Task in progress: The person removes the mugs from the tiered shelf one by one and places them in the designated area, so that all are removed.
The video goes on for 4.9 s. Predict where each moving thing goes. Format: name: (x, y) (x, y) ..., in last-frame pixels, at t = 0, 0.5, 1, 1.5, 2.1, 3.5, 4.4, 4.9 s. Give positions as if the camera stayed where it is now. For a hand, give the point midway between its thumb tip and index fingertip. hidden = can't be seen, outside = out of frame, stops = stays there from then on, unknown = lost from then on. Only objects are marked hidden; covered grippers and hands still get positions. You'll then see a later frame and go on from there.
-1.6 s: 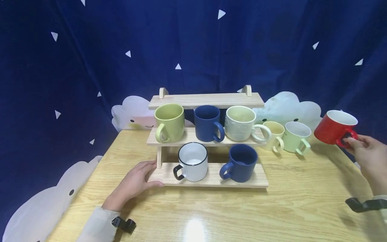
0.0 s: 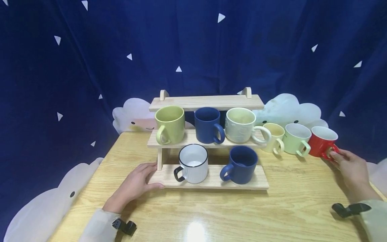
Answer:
right hand: (334, 151) (338, 151) (332, 143) (311, 135) (285, 135) (265, 133) stops

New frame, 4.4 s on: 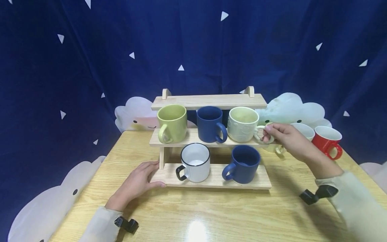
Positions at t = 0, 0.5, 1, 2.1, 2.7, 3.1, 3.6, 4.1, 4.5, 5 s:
cream embossed mug: (243, 124) (244, 125) (250, 127) (276, 127) (282, 134) (284, 136) (290, 138) (294, 140) (296, 143) (293, 154)
right hand: (265, 133) (266, 134) (274, 136) (297, 143) (302, 152) (306, 155) (310, 157) (315, 158) (316, 162) (311, 170)

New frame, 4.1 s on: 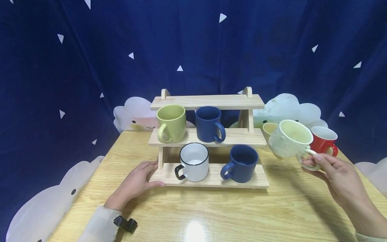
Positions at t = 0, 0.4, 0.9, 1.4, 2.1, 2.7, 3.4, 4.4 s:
cream embossed mug: (291, 139) (292, 142) (290, 152) (288, 158) (285, 159) (287, 159) (284, 155) (284, 155)
right hand: (311, 157) (312, 161) (307, 169) (305, 174) (298, 177) (302, 176) (298, 151) (241, 140)

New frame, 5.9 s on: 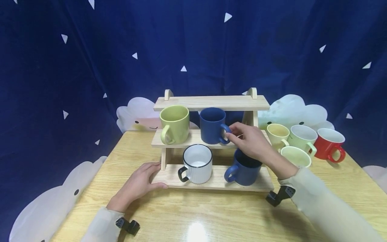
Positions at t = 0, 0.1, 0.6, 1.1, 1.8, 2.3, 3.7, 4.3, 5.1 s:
tall navy blue mug: (213, 126) (214, 126) (217, 127) (225, 126) (245, 118) (269, 115) (321, 133) (333, 140) (338, 154)
right hand: (229, 134) (230, 134) (235, 133) (243, 131) (264, 126) (289, 126) (341, 147) (354, 156) (356, 170)

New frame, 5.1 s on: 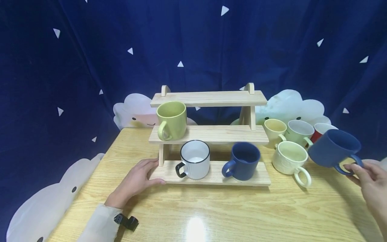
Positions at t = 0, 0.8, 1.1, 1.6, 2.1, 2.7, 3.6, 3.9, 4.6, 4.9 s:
tall navy blue mug: (334, 149) (326, 161) (323, 164) stops
right hand: (352, 164) (343, 174) (342, 177) (335, 179) (334, 178) (334, 178) (343, 166) (340, 155) (291, 145) (270, 144)

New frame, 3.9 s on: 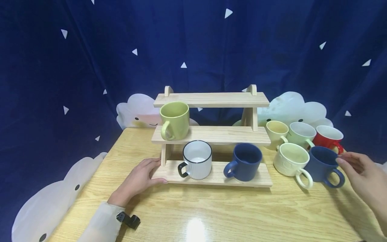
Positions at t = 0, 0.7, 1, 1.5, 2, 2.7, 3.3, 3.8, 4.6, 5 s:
right hand: (341, 157) (293, 146) (272, 145) (247, 144) (221, 142) (193, 139) (173, 136) (168, 138) (188, 135) (194, 128)

